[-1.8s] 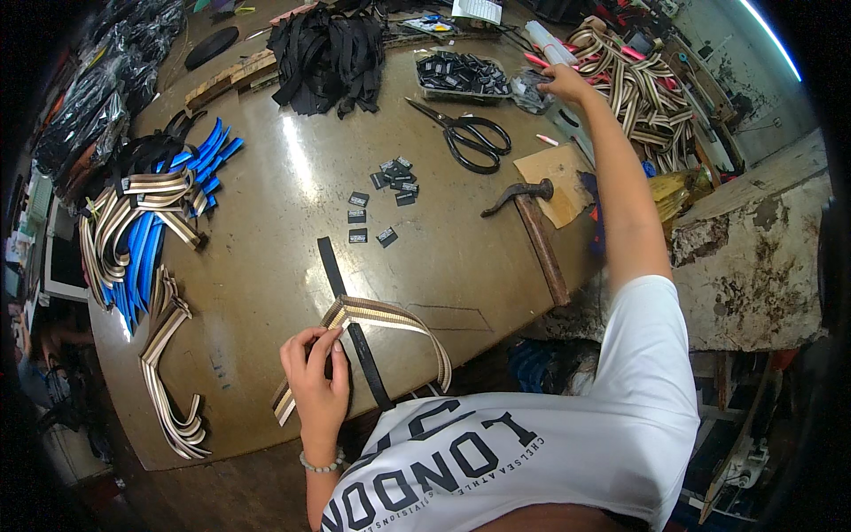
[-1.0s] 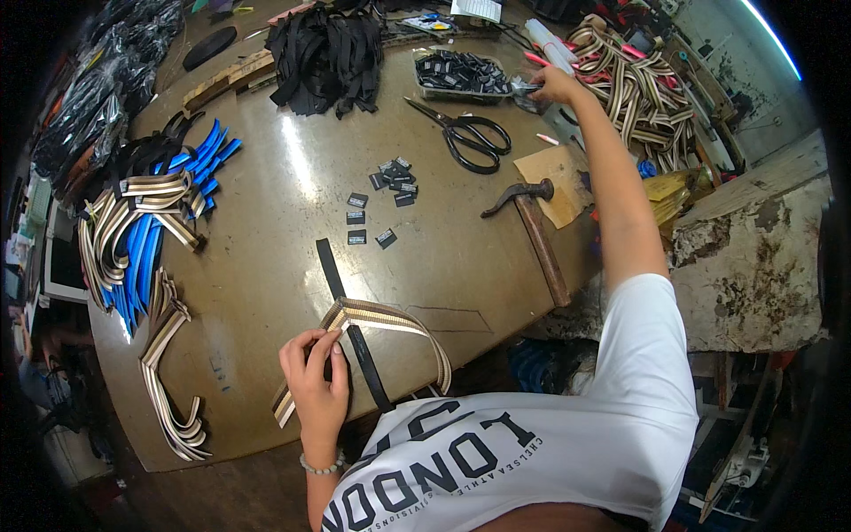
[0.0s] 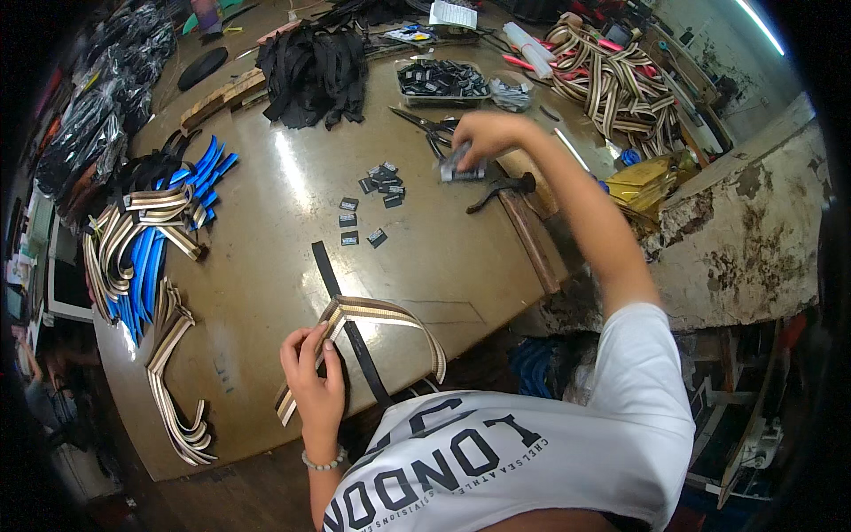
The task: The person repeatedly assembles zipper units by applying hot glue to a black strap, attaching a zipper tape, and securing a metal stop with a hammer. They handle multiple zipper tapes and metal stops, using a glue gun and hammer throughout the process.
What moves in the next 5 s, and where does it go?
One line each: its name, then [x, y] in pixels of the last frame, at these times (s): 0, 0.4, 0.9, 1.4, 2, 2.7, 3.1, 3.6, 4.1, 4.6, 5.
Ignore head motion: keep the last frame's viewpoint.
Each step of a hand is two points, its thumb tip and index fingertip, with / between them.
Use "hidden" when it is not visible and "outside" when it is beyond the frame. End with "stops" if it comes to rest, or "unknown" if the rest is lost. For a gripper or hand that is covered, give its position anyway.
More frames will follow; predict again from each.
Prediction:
bunch of white labels: [460, 166] [451, 187] stops
small white and black label: hidden hidden hidden hidden hidden [371, 332] [352, 351] [331, 391] [421, 408] [361, 368] [368, 377]
small white label: hidden hidden hidden hidden hidden hidden [338, 350] [299, 362] [192, 396] [343, 404] [346, 391]
left hand: [326, 348]/[323, 328] [329, 347]/[327, 331] [321, 351]/[316, 332] [319, 351]/[312, 331] [317, 345]/[309, 324] [368, 355]/[358, 336] [350, 356]/[345, 353] [301, 358]/[300, 364] [185, 383]/[191, 381] [361, 384]/[368, 368] [367, 381]/[363, 374]
right hand: [461, 166]/[460, 150] [466, 192]/[461, 174] [506, 96]/[503, 89] [508, 90]/[507, 86] [452, 203]/[447, 190] [387, 343]/[377, 312] [372, 364]/[369, 350] [370, 409]/[356, 402] [437, 383]/[426, 379] [376, 384]/[369, 374] [374, 372]/[370, 365]

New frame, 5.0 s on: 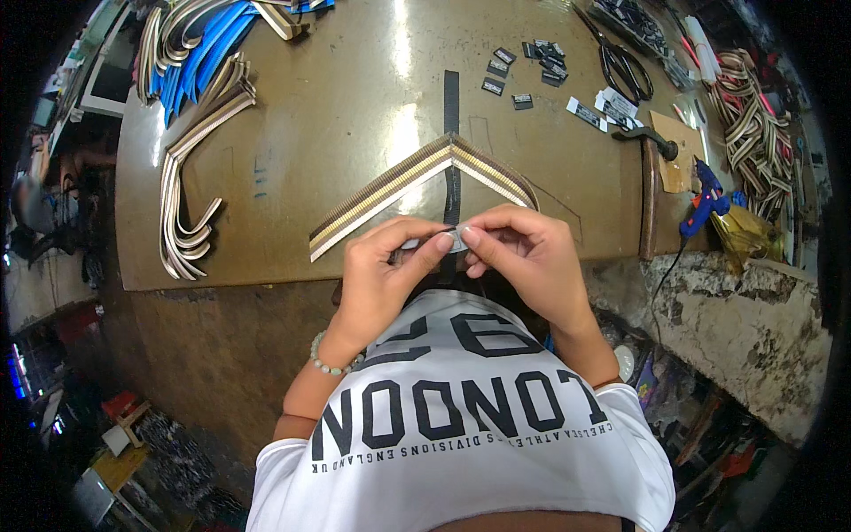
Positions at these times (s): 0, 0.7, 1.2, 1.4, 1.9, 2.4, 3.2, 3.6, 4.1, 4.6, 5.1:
brown and cream striped V-shaped strap: [451, 148] [451, 148] [451, 148] [451, 148] [448, 151] [449, 157] [438, 151] [438, 151] [452, 172] outside outside
black webbing strap: [452, 189] [452, 189] [452, 189] [452, 189] [477, 178] [490, 143] [439, 74] [439, 74] [440, 90] outside outside
small white and black label: [453, 239] [454, 206] [442, 157] [447, 154] [444, 152] [436, 161] [431, 154] [431, 154] [441, 176] hidden hidden
small white label: [412, 245] [411, 220] [412, 170] hidden hidden hidden hidden hidden hidden hidden hidden
hammer with wooden handle: [650, 176] [650, 176] [650, 176] [650, 176] [650, 176] [650, 176] [637, 171] [477, 175] [665, 195] [649, 195] [645, 197]
left hand: [445, 243]/[440, 234] [444, 214]/[434, 206] [439, 160]/[419, 159] [441, 159]/[426, 155] [439, 161]/[433, 155] [448, 164]/[437, 150] [401, 161]/[405, 136] [408, 174]/[403, 153] [419, 185]/[404, 167] outside outside
right hand: [465, 237]/[458, 227] [465, 201]/[465, 205] [448, 155]/[467, 163] [460, 157]/[483, 157] [473, 151]/[458, 136] [464, 135]/[454, 121] [571, 173]/[567, 184] [484, 196]/[505, 203] [658, 195]/[665, 203] [644, 205]/[658, 210] [642, 205]/[655, 208]

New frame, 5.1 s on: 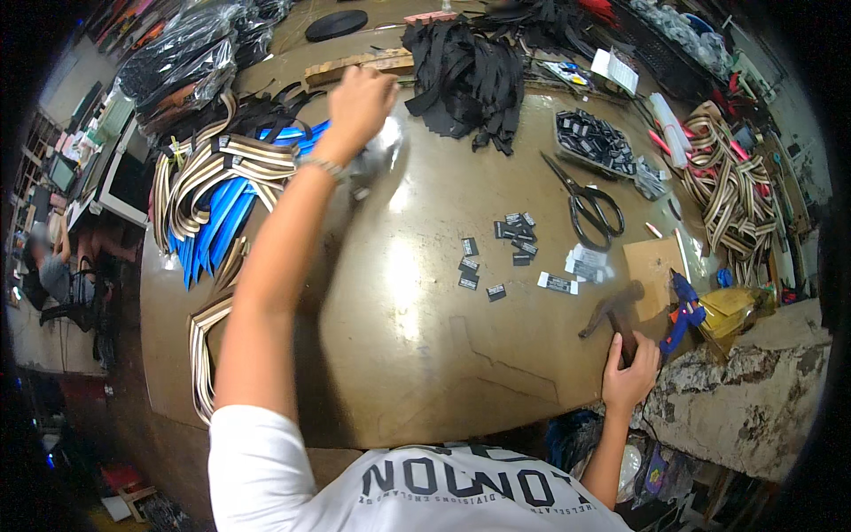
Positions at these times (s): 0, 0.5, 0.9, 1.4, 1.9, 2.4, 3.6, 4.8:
black webbing strap: hidden hidden [414, 237] [352, 256] [388, 259] [402, 323] [368, 285] [409, 311]
black webbing strap: hidden hidden [409, 259] [402, 265] [266, 326] stops
left hand: [388, 94]/[383, 86] [401, 115]/[399, 121] [393, 318]/[398, 319] [326, 337]/[335, 334] [393, 399]/[389, 399] [422, 418]/[409, 414] [350, 343]/[337, 315] [414, 396]/[414, 365]
right hand: [620, 336]/[634, 334] [617, 331]/[635, 324] [413, 331]/[400, 328] [353, 291]/[351, 308] [362, 71]/[359, 81] [373, 123]/[373, 106] [427, 337]/[412, 306] [501, 419]/[514, 367]

